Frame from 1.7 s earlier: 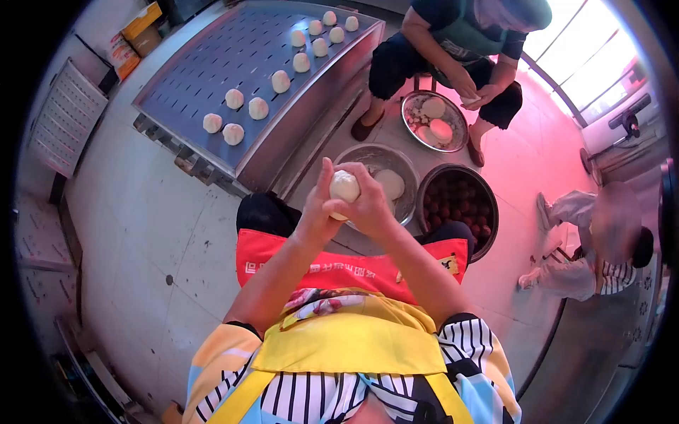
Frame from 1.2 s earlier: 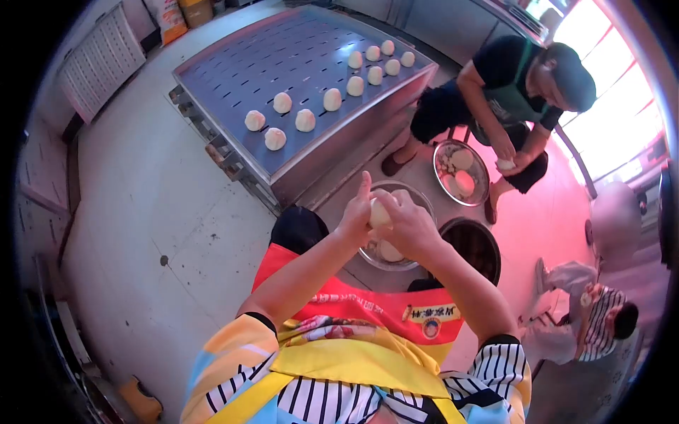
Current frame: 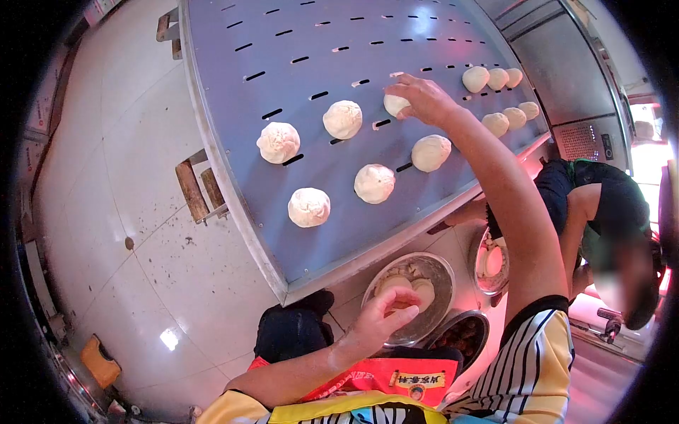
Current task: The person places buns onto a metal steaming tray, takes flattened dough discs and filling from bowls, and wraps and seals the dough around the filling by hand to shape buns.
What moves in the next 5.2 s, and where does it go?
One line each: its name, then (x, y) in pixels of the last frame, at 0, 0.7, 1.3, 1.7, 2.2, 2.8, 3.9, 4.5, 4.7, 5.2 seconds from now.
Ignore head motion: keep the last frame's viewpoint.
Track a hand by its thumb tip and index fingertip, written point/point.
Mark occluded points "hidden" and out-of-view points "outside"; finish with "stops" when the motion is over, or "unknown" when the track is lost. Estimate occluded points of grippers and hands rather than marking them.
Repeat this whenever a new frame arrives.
white dough wrapper (bun): hidden hidden hidden hidden (405, 319) (405, 319) (402, 316) (468, 378) outside outside
left hand: (414, 311)/(417, 299) (421, 310)/(424, 301) (429, 316)/(430, 305) (424, 319)/(430, 310) (436, 345)/(440, 338) (458, 344)/(454, 337) (451, 345)/(450, 340) (440, 337)/(438, 329) (466, 400)/(472, 388) (466, 414)/(475, 405)
right hand: (402, 113)/(387, 88) (398, 116)/(390, 84) (398, 112)/(394, 66) (485, 248)/(490, 235) (408, 301)/(416, 292) (402, 306)/(412, 295) (397, 318)/(404, 314) (471, 363)/(474, 363) (477, 399)/(480, 392) (475, 415)/(478, 410)

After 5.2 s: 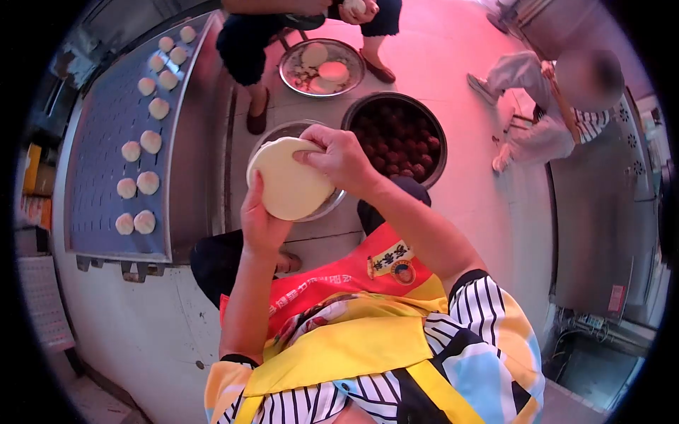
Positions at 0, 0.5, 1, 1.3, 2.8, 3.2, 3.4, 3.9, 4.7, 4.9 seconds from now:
white dough wrapper (bun): (291, 178) (281, 137) (282, 136) (316, 144) (266, 247) (260, 243) (262, 248) (265, 248) (267, 245) (267, 234)
dark red filling ball: hidden hidden hidden (396, 152) (275, 222) (272, 223) (276, 228) (279, 232) (279, 234) (277, 226)
left hand: (254, 174)/(277, 155) (248, 137)/(258, 124) (252, 132)/(268, 127) (285, 142)/(303, 138) (270, 223)/(264, 199) (264, 220)/(264, 201) (269, 225)/(269, 205) (273, 223)/(273, 208) (276, 226)/(280, 211) (273, 219)/(272, 205)
right hand: (302, 155)/(302, 148) (417, 172)/(422, 163) (396, 181)/(392, 181) (399, 160)/(396, 143) (273, 194)/(279, 192) (274, 201)/(278, 199) (278, 210)/(278, 206) (282, 216)/(281, 212) stops

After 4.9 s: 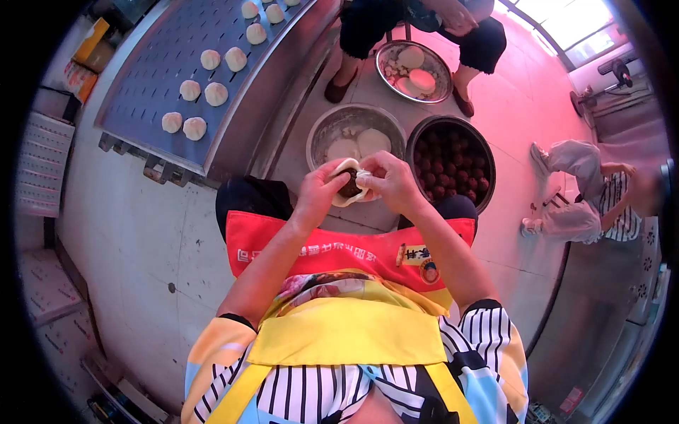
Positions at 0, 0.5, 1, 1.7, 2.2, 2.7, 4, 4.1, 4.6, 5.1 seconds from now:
dark red filling ball: (348, 183) (349, 176) (346, 190) (347, 175) (345, 177) (344, 170) hidden hidden hidden hidden
left hand: (347, 176)/(350, 163) (344, 172)/(353, 160) (352, 179)/(359, 176) (343, 169)/(344, 158) (344, 174)/(353, 165) (324, 158)/(344, 155) (338, 149)/(356, 174) (341, 148)/(355, 177) (333, 158)/(355, 174) (338, 154)/(359, 158)
right hand: (361, 181)/(363, 175) (364, 177)/(368, 171) (358, 188)/(360, 183) (355, 179)/(359, 174) (356, 183)/(359, 177) (356, 179)/(357, 170) (346, 189)/(348, 183) (345, 189)/(347, 182) (345, 177)/(347, 164) (341, 172)/(343, 158)

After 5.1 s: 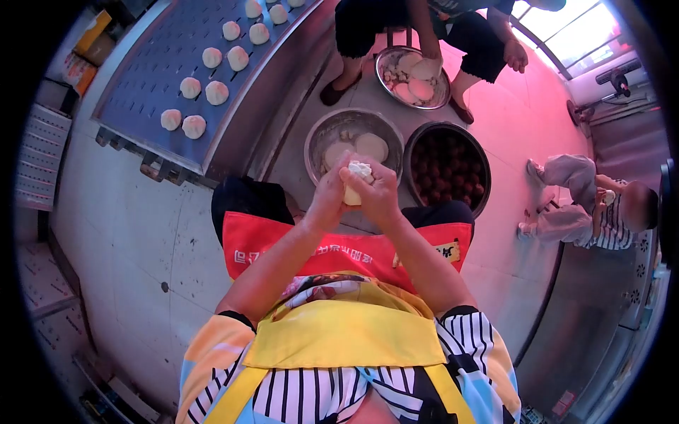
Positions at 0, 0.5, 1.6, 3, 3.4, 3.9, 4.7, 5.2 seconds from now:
white dough wrapper (bun): (354, 185) (356, 187) (352, 196) (350, 187) (346, 188) (347, 183) (334, 177) (335, 153)
left hand: (340, 157)/(360, 162) (340, 148)/(366, 163) (344, 156)/(367, 172) (330, 159)/(350, 159) (332, 158)/(353, 163) (324, 157)/(351, 157) (304, 144)/(337, 154) (323, 152)/(325, 133)
right hand: (343, 175)/(345, 162) (344, 180)/(341, 169) (339, 190)/(335, 173) (334, 179)/(332, 165) (332, 178)/(327, 163) (334, 171)/(329, 162) (344, 179)/(347, 165) (354, 146)/(358, 144)

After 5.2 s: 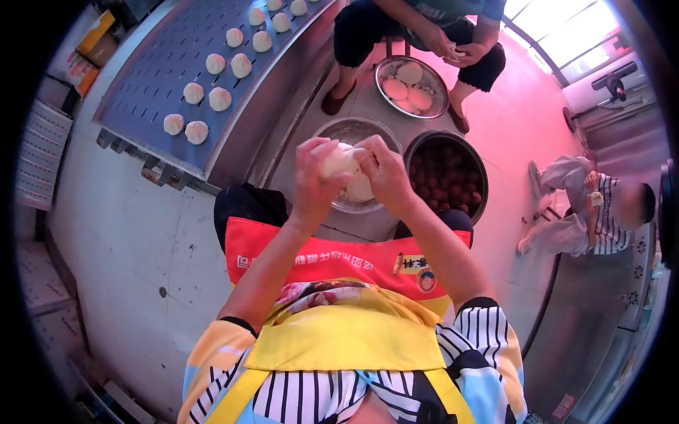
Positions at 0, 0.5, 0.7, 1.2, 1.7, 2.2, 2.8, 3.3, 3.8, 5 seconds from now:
white dough wrapper (bun): (338, 162) (339, 160) (334, 153) (330, 158) (342, 163) (347, 173) (345, 166) (339, 170) (331, 175) (324, 175)
left hand: (327, 161)/(329, 142) (344, 180)/(344, 150) (349, 174)/(331, 138) (296, 140)/(334, 139) (298, 141)/(342, 147) (317, 150)/(357, 166) (312, 139)/(357, 157) (304, 140)/(350, 156) (294, 144)/(342, 161) (293, 145)/(333, 155)
right hand: (357, 155)/(361, 154) (354, 150)/(359, 163) (369, 122)/(370, 140) (343, 157)/(336, 135) (322, 191)/(342, 142) (343, 199)/(338, 156) (323, 182)/(338, 146) (318, 186)/(331, 147) (315, 190)/(324, 153) (306, 191)/(316, 144)

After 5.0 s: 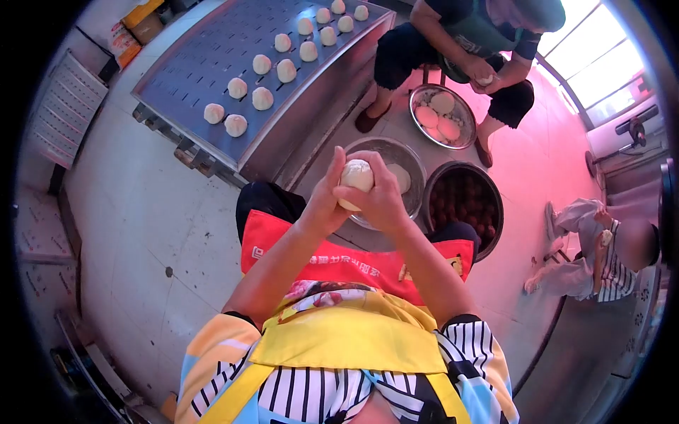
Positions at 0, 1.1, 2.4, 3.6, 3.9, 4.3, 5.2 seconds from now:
white dough wrapper (bun): (355, 181) (270, 157) (192, 104) (185, 106) (189, 106) (194, 101) (194, 101)
left hand: (331, 150)/(365, 165) (250, 144)/(276, 140) (259, 149)/(267, 146) (255, 150)/(265, 148) (260, 150)/(269, 148) (249, 152)/(253, 146) (329, 96)/(338, 98)
right hand: (337, 193)/(352, 153) (268, 171)/(250, 147) (196, 107)/(188, 106) (185, 109)/(185, 97) (190, 109)/(187, 96) (257, 70)/(264, 53) (388, 190)/(393, 184)

